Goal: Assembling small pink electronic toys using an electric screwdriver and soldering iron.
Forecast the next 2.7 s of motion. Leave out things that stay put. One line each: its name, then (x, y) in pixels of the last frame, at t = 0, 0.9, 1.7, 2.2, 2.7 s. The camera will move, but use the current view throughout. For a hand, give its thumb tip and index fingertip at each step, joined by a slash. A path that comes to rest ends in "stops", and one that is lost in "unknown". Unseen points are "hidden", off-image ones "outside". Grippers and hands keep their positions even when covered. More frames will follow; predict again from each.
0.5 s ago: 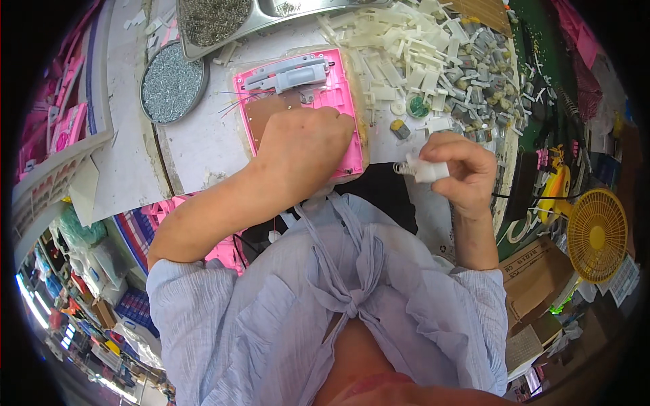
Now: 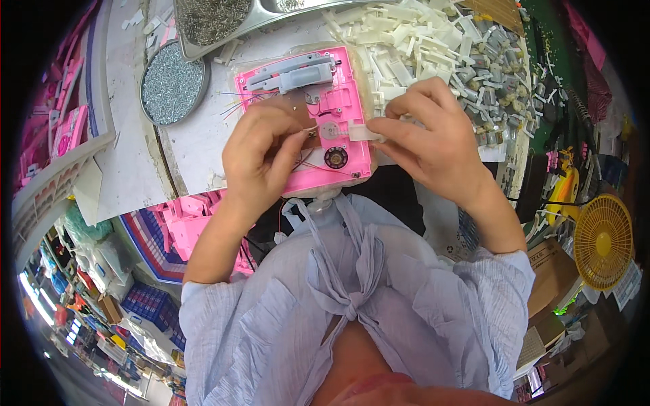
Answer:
white plastic latch with spring: (361, 131) (344, 130) hidden hidden (359, 126)
small grey motor: hidden hidden (394, 147) (449, 189) (479, 168)
small white plastic pin: hidden hidden hidden (459, 191) outside
left hand: (302, 133)/(296, 126) (320, 154)/(326, 139) (386, 157)/(381, 142) (434, 201)/(436, 180) outside
right hand: (387, 145)/(380, 126) (354, 140)/(350, 121) (397, 162)/(404, 140) (459, 204)/(460, 166) (475, 203)/(464, 145)

